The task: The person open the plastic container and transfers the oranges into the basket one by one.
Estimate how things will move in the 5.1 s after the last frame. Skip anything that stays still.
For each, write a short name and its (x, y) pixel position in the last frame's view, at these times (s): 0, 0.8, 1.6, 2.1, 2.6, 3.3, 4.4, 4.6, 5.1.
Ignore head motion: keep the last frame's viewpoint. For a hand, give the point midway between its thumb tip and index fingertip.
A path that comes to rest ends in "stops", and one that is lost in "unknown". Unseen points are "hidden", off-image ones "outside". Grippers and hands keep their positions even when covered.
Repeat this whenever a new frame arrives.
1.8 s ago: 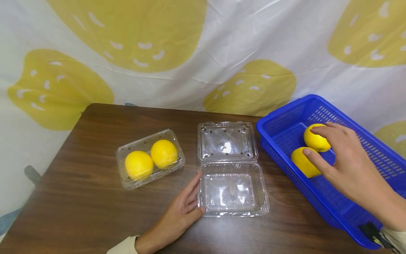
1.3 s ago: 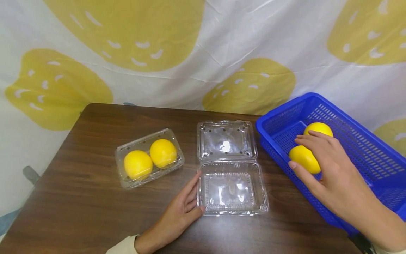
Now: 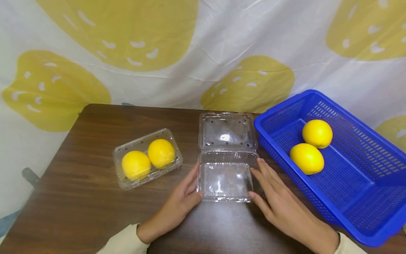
clear plastic clamshell container: (228, 158) (230, 142) stops
left hand: (204, 174) (209, 155) (202, 166) (194, 175) (179, 177) (159, 178) (144, 167) (147, 165) (148, 163)
right hand: (249, 176) (251, 158) (247, 165) (237, 182) (225, 181) (207, 175) (186, 162) (182, 158) (176, 157)

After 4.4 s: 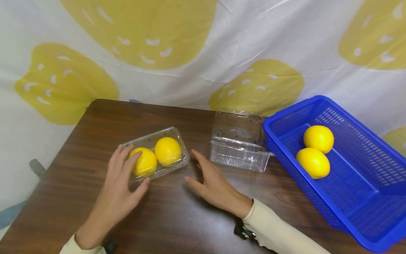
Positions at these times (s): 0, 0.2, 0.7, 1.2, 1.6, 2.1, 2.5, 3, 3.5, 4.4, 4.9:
clear plastic clamshell container: (156, 155) (156, 155) (157, 155) (158, 158) (163, 167) (174, 179) (181, 185) (182, 187) (184, 185) stops
yellow orange: (144, 162) (144, 162) (145, 162) (147, 165) (152, 175) (162, 187) (168, 193) (170, 195) (172, 193) stops
yellow orange: (168, 151) (168, 151) (168, 151) (169, 154) (175, 162) (186, 175) (193, 182) (194, 184) (195, 181) stops
left hand: (151, 165) (154, 163) (155, 161) (157, 164) (164, 172) (174, 185) (179, 191) (180, 192) (180, 191) (178, 187) (179, 185)
right hand: (192, 161) (189, 158) (182, 156) (182, 157) (188, 164) (198, 178) (204, 186) (205, 187) (205, 185) stops

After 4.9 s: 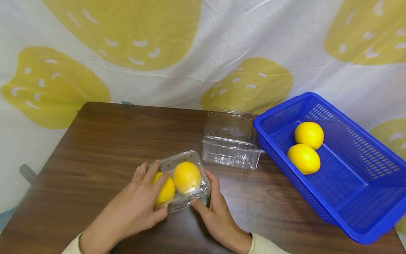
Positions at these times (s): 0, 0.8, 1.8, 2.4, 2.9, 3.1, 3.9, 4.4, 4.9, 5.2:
clear plastic clamshell container: (175, 183) (175, 182) (175, 182) (175, 185) (172, 179) (171, 175) (169, 162) (171, 167) stops
left hand: (171, 185) (171, 183) (170, 182) (165, 174) (161, 153) (152, 141) (146, 136) (149, 159) (149, 170) (151, 178)

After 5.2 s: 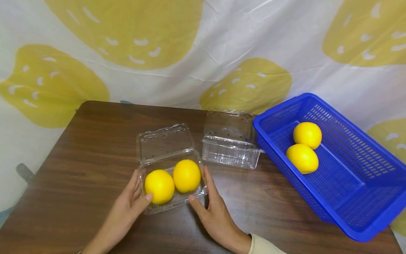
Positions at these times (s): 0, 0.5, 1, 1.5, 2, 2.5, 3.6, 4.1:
left hand: (151, 177) (150, 184) (152, 186) stops
right hand: (200, 177) (200, 177) (196, 184) (181, 190) (166, 187) (161, 187) (163, 183) (163, 184)

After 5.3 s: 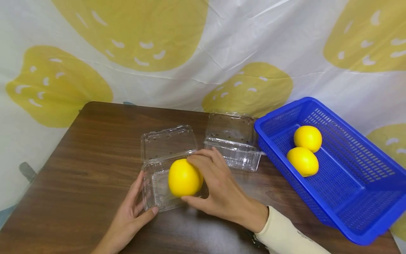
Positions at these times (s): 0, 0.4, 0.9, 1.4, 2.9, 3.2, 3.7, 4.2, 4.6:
yellow orange: (185, 178) (203, 180) (231, 185) (262, 171) (298, 147) (295, 149) (292, 150) (284, 148) (284, 148)
right hand: (189, 177) (206, 179) (232, 181) (263, 169) (297, 144) (293, 146) (291, 147) (292, 146) (291, 144)

